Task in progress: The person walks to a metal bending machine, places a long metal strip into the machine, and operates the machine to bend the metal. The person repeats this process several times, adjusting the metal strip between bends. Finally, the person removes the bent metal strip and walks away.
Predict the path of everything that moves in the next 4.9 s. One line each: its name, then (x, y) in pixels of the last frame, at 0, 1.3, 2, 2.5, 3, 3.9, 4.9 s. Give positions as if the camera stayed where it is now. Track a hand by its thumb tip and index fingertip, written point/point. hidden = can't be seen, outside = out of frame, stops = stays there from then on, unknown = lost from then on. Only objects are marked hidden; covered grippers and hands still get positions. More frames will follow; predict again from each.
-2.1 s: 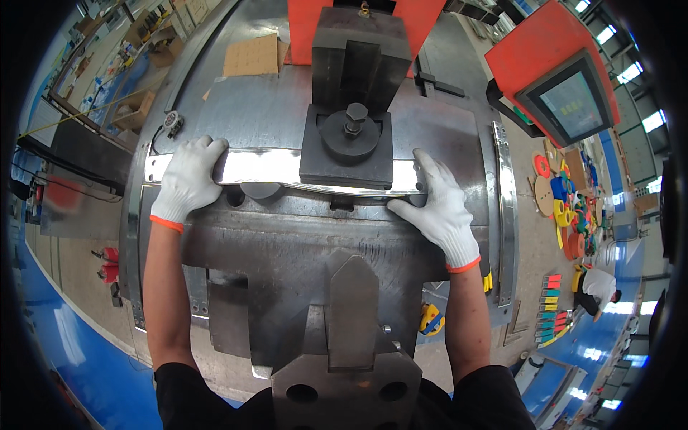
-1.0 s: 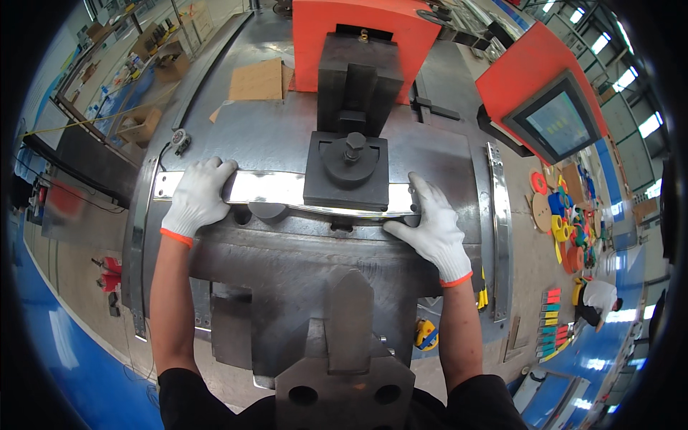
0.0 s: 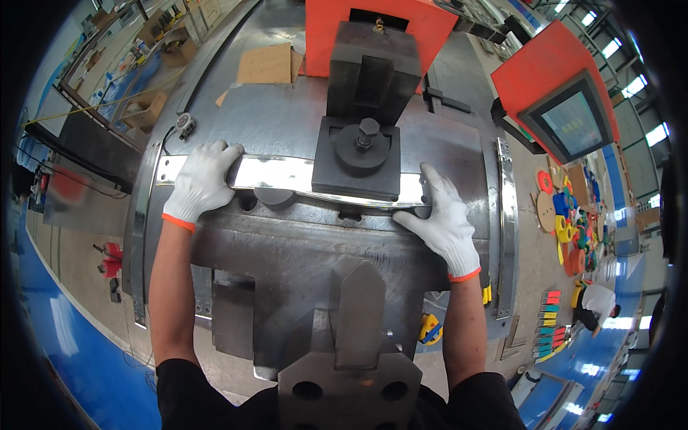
right hand: (400, 216)/(427, 165) (397, 217)/(424, 167) (518, 176)/(546, 170) (570, 121)/(604, 141) (571, 140)/(598, 139) (565, 149)/(594, 142) (398, 221)/(417, 166)

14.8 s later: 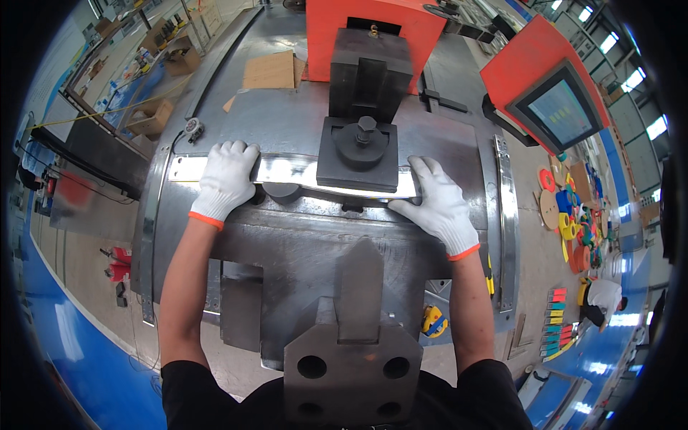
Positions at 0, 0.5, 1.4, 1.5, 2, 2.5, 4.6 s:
long shiny metal strip with end holes: (292, 171) (289, 172) (288, 153) (289, 153) (256, 161) (226, 155) (175, 158)
left hand: (243, 175)/(253, 150) (244, 176)/(254, 150) (246, 157)/(259, 137) (246, 157)/(259, 137) (203, 152)/(211, 137) (174, 156)/(181, 139) (107, 161)/(120, 139)
right hand: (395, 204)/(415, 160) (391, 197)/(413, 152) (365, 179)/(400, 133) (366, 179)/(400, 134) (365, 178)/(400, 134) (369, 181)/(401, 136) (282, 177)/(277, 131)

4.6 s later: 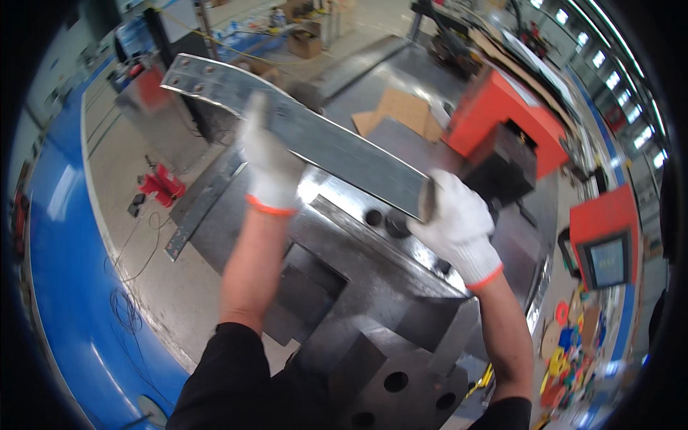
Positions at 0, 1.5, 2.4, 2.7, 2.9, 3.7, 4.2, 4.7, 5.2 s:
long shiny metal strip with end holes: (314, 138) (316, 173) (334, 167) (337, 172) (347, 173) (375, 174) stops
left hand: (253, 94)/(277, 84) (253, 134)/(269, 131) (293, 172)/(302, 153) (246, 183)/(252, 173) (248, 201)/(255, 182) (457, 197)/(446, 204) (471, 190)/(451, 200) (459, 188)/(441, 196) (452, 188)/(437, 192)
right hand: (414, 218)/(431, 180) (463, 253)/(491, 245) (459, 254)/(492, 236) (460, 255)/(491, 238) (460, 254)/(487, 238) (489, 249)/(486, 240) (493, 213)/(488, 229) (492, 218)/(483, 228) (490, 215)/(479, 223)

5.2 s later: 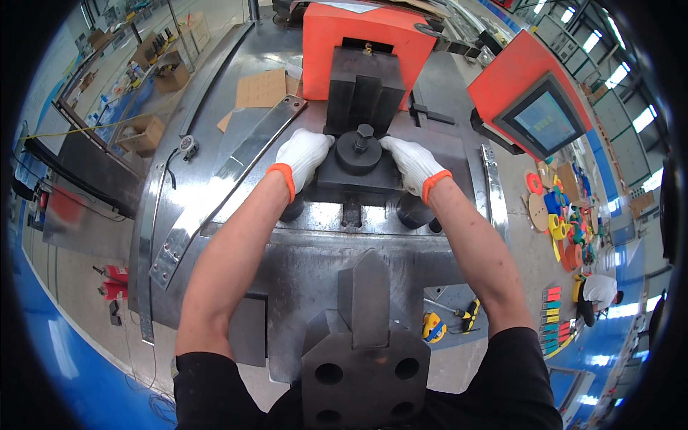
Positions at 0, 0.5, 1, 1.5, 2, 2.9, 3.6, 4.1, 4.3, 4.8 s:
long shiny metal strip with end holes: (225, 180) (225, 180) (225, 180) (222, 193) (211, 219) (215, 215) (217, 202) (259, 185) (286, 188) (286, 185)
left hand: (329, 138)/(320, 150) (336, 136)/(315, 143) (192, 221)/(185, 184) (173, 261)/(166, 236) (142, 254)/(146, 226) (144, 247)/(152, 224) (146, 226)/(155, 201) (186, 178)/(199, 163) (203, 184)/(221, 165) (171, 181)/(181, 160)
right hand: (383, 141)/(380, 154) (387, 136)/(402, 151) (396, 143)/(400, 147) (389, 134)/(402, 151) (390, 135)/(405, 151) (391, 135)/(407, 150) (390, 133)/(406, 146) (387, 137)/(403, 153) (378, 143)/(403, 156) (414, 206)/(410, 173)

